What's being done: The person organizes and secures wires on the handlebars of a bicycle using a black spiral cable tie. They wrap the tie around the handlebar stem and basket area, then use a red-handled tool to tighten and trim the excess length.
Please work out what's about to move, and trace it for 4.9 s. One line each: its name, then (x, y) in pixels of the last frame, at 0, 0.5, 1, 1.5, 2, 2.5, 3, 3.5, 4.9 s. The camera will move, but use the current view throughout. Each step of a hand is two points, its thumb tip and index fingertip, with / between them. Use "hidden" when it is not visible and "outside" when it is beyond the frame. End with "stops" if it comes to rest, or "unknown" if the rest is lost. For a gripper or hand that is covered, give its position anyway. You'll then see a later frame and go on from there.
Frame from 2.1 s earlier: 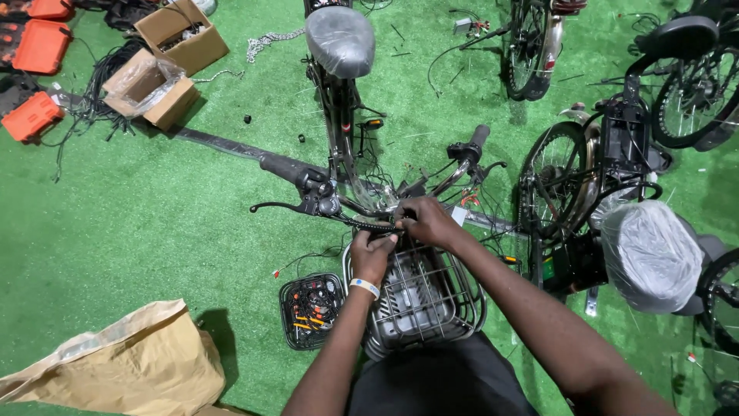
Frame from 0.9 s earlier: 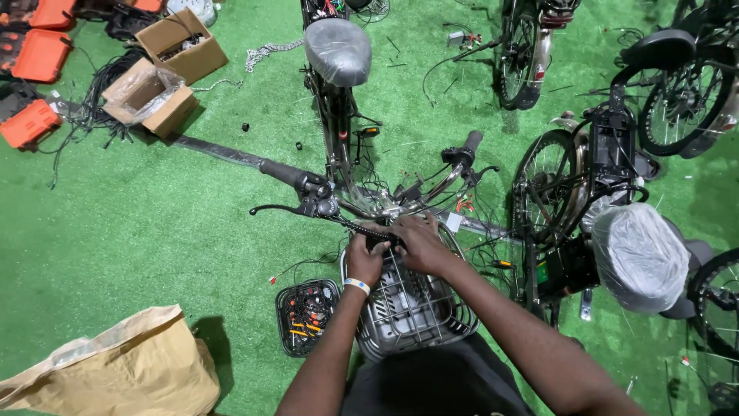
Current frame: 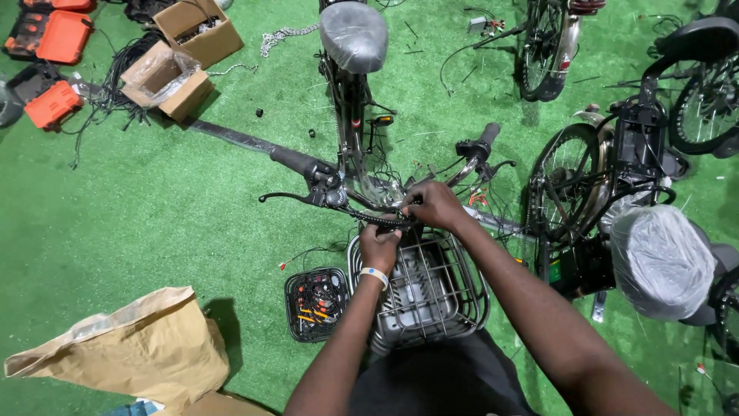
left hand: (399, 237)/(395, 221) (392, 233)/(390, 223) (388, 244)/(386, 247) (407, 252)/(412, 252) (396, 238)/(393, 222) (391, 239)/(392, 236) (414, 261)/(417, 264) (402, 231)/(398, 219) (396, 234)/(393, 215)
right hand: (405, 210)/(404, 206) (395, 228)/(400, 209) (397, 222)/(406, 214) (409, 239)/(405, 237) (403, 218)/(401, 207) (404, 218)/(416, 215) (410, 234)/(408, 228) (403, 221)/(408, 207) (398, 226)/(398, 204)

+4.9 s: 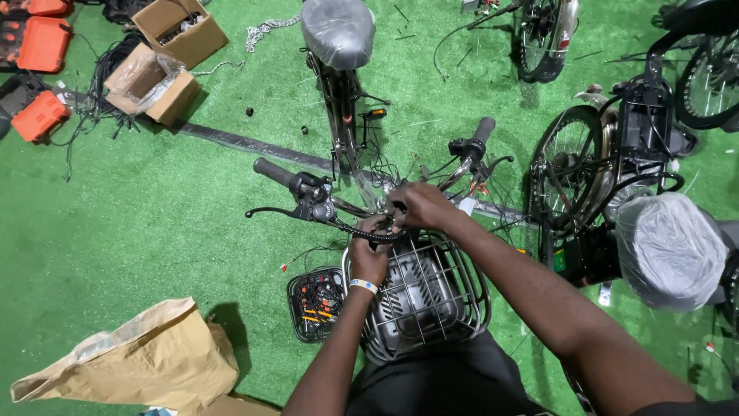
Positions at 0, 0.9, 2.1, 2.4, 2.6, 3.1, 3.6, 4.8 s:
left hand: (389, 242)/(385, 223) (406, 249)/(396, 247) (384, 237)/(389, 227) (392, 249)/(391, 244) (400, 250)/(404, 255) (400, 251)/(394, 250) (386, 242)/(389, 235) (387, 228)/(390, 221)
right hand: (392, 231)/(391, 208) (411, 238)/(404, 236) (394, 228)/(404, 194) (401, 224)/(412, 227) (401, 245)/(398, 245) (412, 235)/(410, 237) (399, 227)/(399, 209) (404, 223)/(405, 221)

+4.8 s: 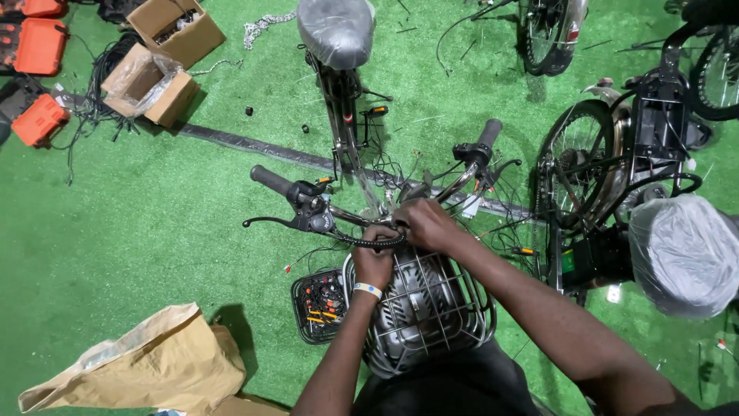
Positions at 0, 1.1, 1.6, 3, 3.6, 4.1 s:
left hand: (391, 240)/(395, 233) (408, 259)/(403, 261) (401, 243)/(405, 239) (402, 250)/(402, 241) (390, 260)/(394, 257) (406, 254)/(407, 255)
right hand: (408, 234)/(409, 231) (409, 251)/(403, 249) (412, 250)/(424, 254) (410, 260)/(407, 258) (405, 254)/(406, 255) (407, 251)/(403, 246)

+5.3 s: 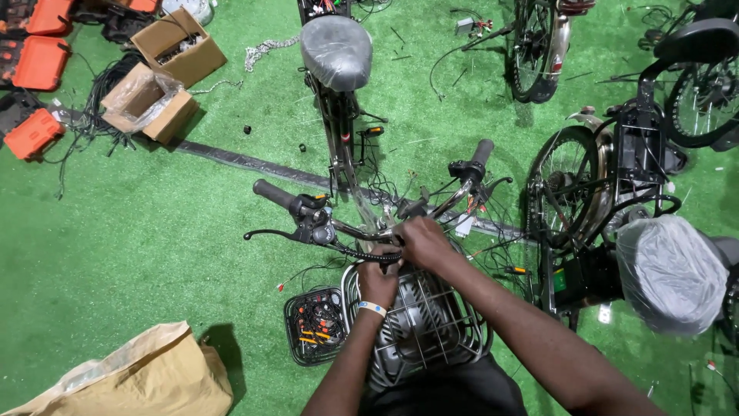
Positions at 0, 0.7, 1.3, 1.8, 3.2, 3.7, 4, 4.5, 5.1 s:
left hand: (402, 267)/(400, 257) (398, 248)/(392, 238) (402, 273)/(401, 276) (392, 262)/(397, 249) (397, 272)/(399, 282) (403, 270)/(397, 273) (403, 264)/(400, 247) (394, 258)/(399, 255) (392, 258)/(400, 248)
right hand: (404, 254)/(409, 246) (410, 269)/(408, 265) (405, 267)/(404, 261) (407, 265)/(409, 258) (404, 269)/(402, 261) (406, 263)/(402, 255) (404, 262)/(405, 252) (406, 256)/(427, 251) (401, 283)/(403, 263)

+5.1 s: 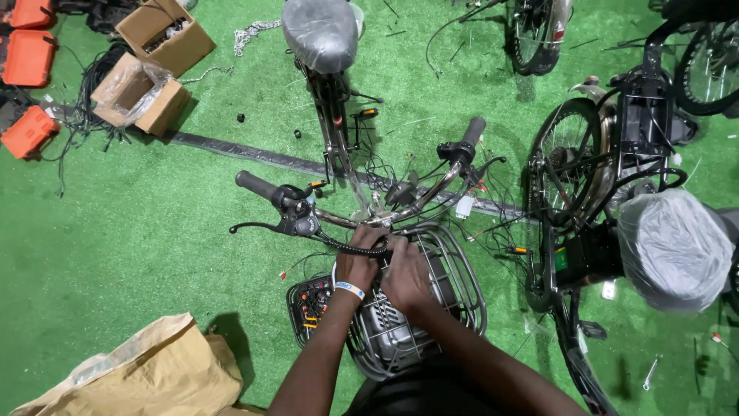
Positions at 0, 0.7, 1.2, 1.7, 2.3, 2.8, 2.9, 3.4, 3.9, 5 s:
bicycle handlebar with front basket: (397, 266) (397, 266) (397, 266) (397, 266) (397, 266) (400, 265) (400, 267) (402, 268) (404, 268) (372, 320)
left hand: (381, 245)/(388, 234) (382, 262)/(381, 265) (384, 255)/(382, 242) (385, 247)/(392, 239) (390, 255)/(389, 237) (378, 261)/(381, 257) (382, 262)/(377, 260) (348, 319)/(347, 308) (361, 330)/(354, 313) (323, 365)/(320, 361)
right hand: (390, 269)/(392, 250) (403, 259)/(398, 254) (403, 247)/(397, 249) (401, 238)/(401, 240) (393, 263)/(387, 234) (417, 257)/(421, 239) (430, 262)/(433, 246) (414, 275)/(416, 261) (403, 282)/(404, 269) (345, 332)/(350, 330)

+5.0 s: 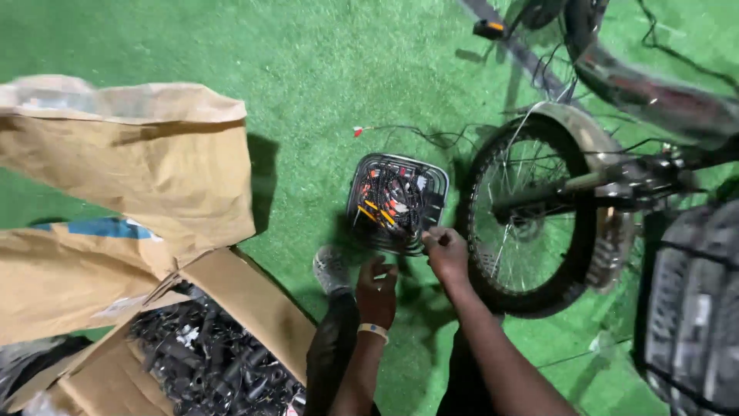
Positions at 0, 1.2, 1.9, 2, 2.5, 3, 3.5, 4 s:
red-handled cutters: hidden (380, 168) (380, 168) (380, 168) (380, 168) (400, 193) (431, 205) (713, 323)
left hand: (392, 267)/(382, 257) (357, 238)/(357, 234) (391, 254)/(393, 249) (393, 254)/(394, 249) (388, 263)/(387, 258) (378, 258)/(376, 250) (427, 250)/(409, 236) outside
right hand: (428, 233)/(432, 232) (378, 202)/(388, 196) (387, 202)/(381, 205) (384, 197)/(379, 205) (359, 212)/(368, 196) (398, 191)/(419, 187) (437, 228)/(445, 206) outside

